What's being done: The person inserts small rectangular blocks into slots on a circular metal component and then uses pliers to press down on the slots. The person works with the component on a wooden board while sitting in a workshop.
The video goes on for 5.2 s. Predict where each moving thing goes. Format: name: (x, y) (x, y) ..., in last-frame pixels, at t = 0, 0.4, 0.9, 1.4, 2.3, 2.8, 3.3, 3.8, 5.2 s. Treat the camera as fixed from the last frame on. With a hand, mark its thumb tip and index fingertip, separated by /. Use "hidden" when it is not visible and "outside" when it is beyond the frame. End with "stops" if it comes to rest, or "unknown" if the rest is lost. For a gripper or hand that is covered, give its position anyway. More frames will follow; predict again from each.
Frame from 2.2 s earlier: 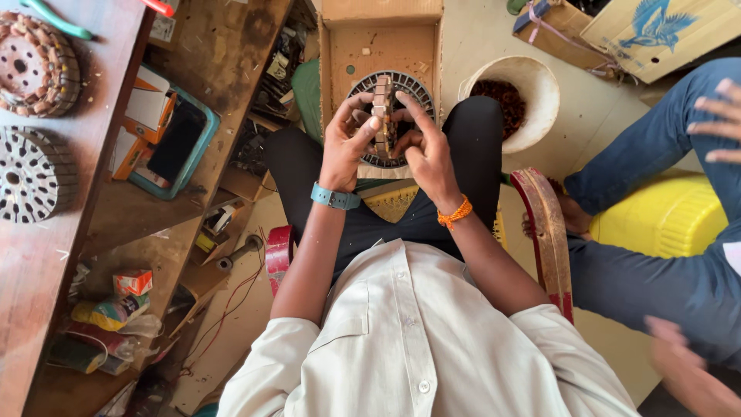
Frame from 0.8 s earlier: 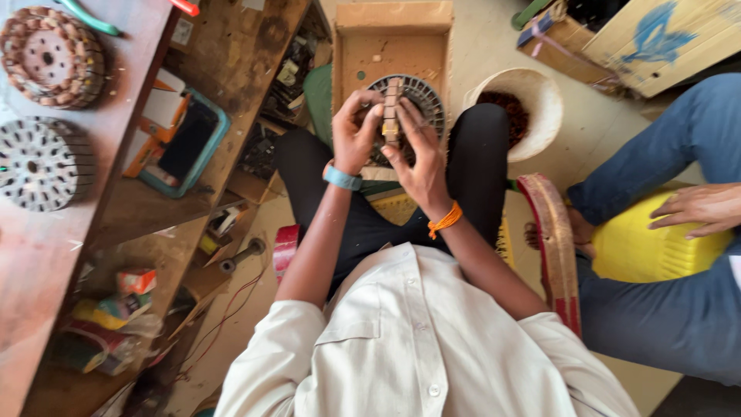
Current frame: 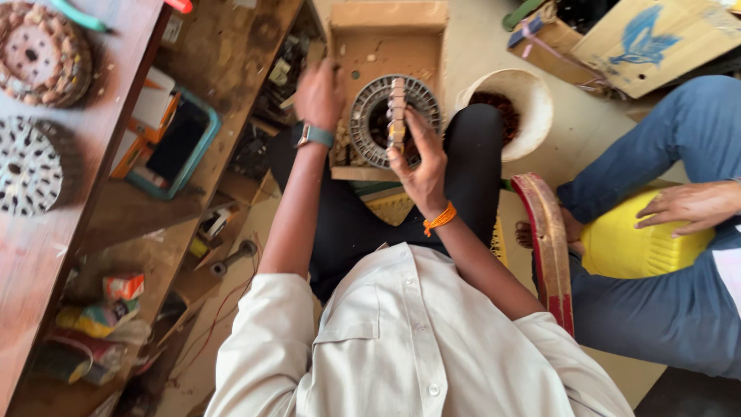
slotted circular metal stator core: (397, 114) (394, 114) (390, 115) (388, 106) (380, 111) (384, 113) (389, 113) (381, 110) (405, 111)
left hand: (347, 71)/(340, 56) (327, 103)/(311, 58) (400, 153)/(381, 107) (397, 135)/(378, 98) (390, 139)/(375, 96) (395, 133)/(377, 91) (398, 133)/(382, 91) (387, 131)/(373, 89) (410, 131)/(397, 89)
right hand: (387, 149)/(409, 111) (390, 148)/(405, 112) (397, 152)/(406, 120) (399, 115)/(397, 101) (389, 123)/(390, 113) (394, 113)/(395, 109) (408, 130)/(396, 110) (408, 144)/(391, 111) (411, 151)/(429, 68)

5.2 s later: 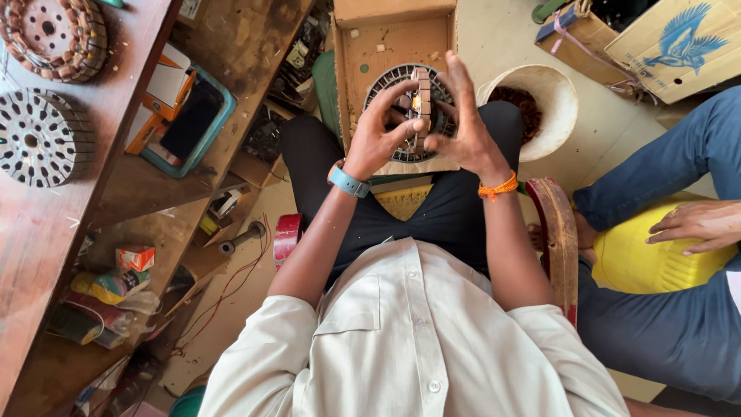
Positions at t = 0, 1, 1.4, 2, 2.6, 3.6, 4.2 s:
slotted circular metal stator core: (421, 104) (419, 110) (420, 109) (408, 109) (409, 112) (409, 103) (418, 101)
small pale rectangular block: (406, 102) (392, 95) (373, 64) hidden hidden hidden hidden
left hand: (425, 125)/(415, 80) (388, 91)/(385, 66) (368, 65)/(362, 46) (428, 158)/(403, 82) (425, 141)/(414, 69) (421, 122)/(383, 44) (434, 125)/(400, 50)
right hand: (425, 147)/(450, 60) (407, 162)/(432, 71) (406, 157)/(431, 72) (421, 139)/(419, 89) (417, 110)/(421, 95) (424, 132)/(417, 94) (436, 134)/(435, 91)

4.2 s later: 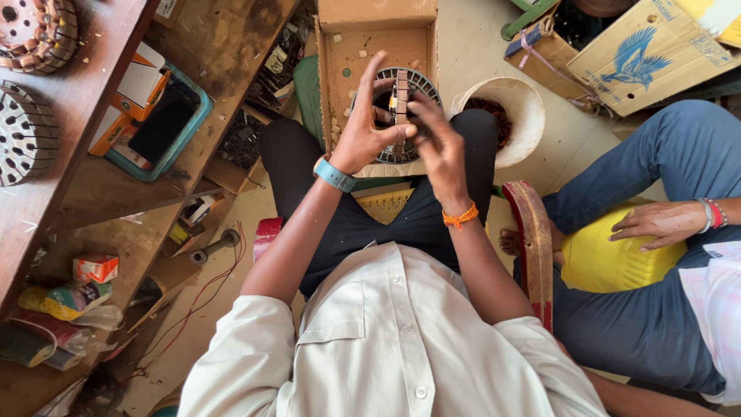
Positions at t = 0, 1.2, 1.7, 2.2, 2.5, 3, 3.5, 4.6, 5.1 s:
left hand: (416, 130)/(383, 57) (389, 110)/(387, 99) (356, 78)/(350, 69) (410, 154)/(390, 96) (407, 148)/(389, 88) (405, 145)/(392, 82) (402, 140)/(389, 83) (399, 119)/(395, 78) (388, 103)/(387, 91)
right hand: (418, 139)/(417, 98) (389, 164)/(422, 75) (400, 158)/(432, 74) (406, 136)/(418, 95) (404, 120)/(412, 110) (415, 107)/(413, 108) (403, 117)/(410, 100) (407, 138)/(410, 102) (388, 139)/(410, 101)

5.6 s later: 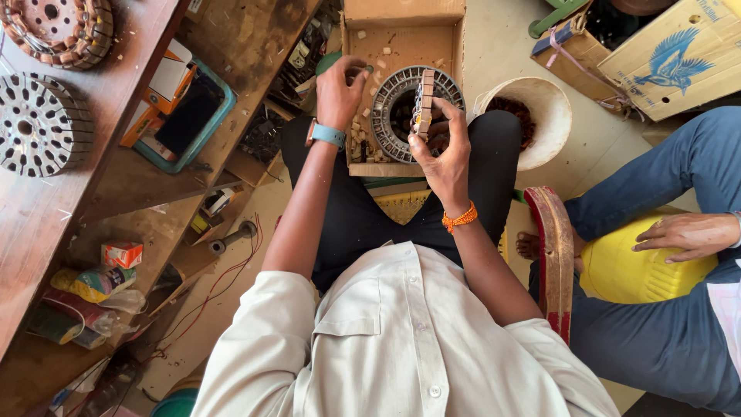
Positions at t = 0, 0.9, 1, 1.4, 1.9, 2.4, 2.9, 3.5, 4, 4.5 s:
slotted circular metal stator core: (424, 105) (407, 103) (406, 105) (404, 103) (401, 99) (396, 102) (400, 107) (414, 112) stops
left hand: (367, 71)/(363, 60) (392, 141)/(393, 110) (391, 140)/(391, 107) (385, 139)/(385, 104) (390, 137)/(383, 95) (393, 133)/(377, 96) (402, 139)/(388, 103) (402, 132)/(402, 110) (404, 116)/(402, 109) (373, 91)/(371, 89)
right hand: (410, 137)/(434, 101) (394, 142)/(415, 114) (393, 141)/(413, 113) (393, 141)/(412, 115) (391, 140)/(404, 113) (393, 144)/(398, 116) (401, 148)/(409, 123) (406, 153)/(420, 119) (408, 157)/(428, 122) (402, 155)/(422, 128)

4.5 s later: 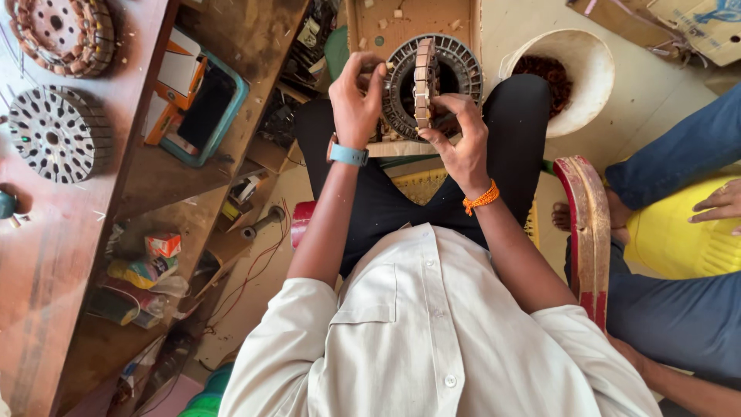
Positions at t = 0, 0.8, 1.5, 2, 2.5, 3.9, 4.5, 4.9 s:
slotted circular metal stator core: (424, 83) (422, 80) (427, 80) (426, 81) (428, 82) (432, 74) stops
left hand: (383, 64)/(381, 62) (421, 112)/(413, 77) (416, 103)/(403, 64) (412, 86)/(412, 83) (382, 70)/(374, 62) (440, 109)/(426, 68) (445, 99)/(424, 61) (441, 98)/(423, 60)
right hand: (417, 130)/(437, 100) (421, 128)/(429, 94) (421, 130)/(433, 89) (421, 130)/(435, 93) (424, 131)/(449, 86) (440, 87)/(448, 73) (456, 86)/(447, 70) (460, 105)/(444, 70)

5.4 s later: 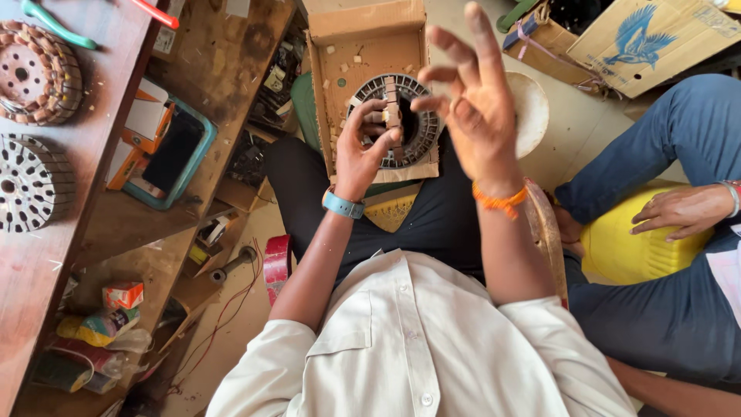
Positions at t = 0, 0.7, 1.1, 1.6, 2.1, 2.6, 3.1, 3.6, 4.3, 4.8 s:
slotted circular metal stator core: (391, 110) (389, 122) (382, 121) (380, 123) (380, 123) (386, 116) stops
small pale rectangular block: hidden hidden hidden hidden hidden hidden hidden (288, 84) (356, 109) hidden
left hand: (396, 136)/(384, 107) (381, 122)/(376, 94) (373, 121)/(344, 69) (368, 111)/(336, 63) (365, 114)/(341, 73) (373, 112)/(358, 86) (370, 114)/(350, 82) (288, 81)/(278, 75) (341, 98)/(339, 85) (343, 97)/(336, 91)
right hand: (446, 119)/(456, 43) (375, 161)/(380, 76) (370, 169)/(375, 77) (368, 169)/(373, 75) (383, 164)/(375, 92) (388, 164)/(394, 82) (391, 166)/(401, 80) (397, 169)/(410, 81) stops

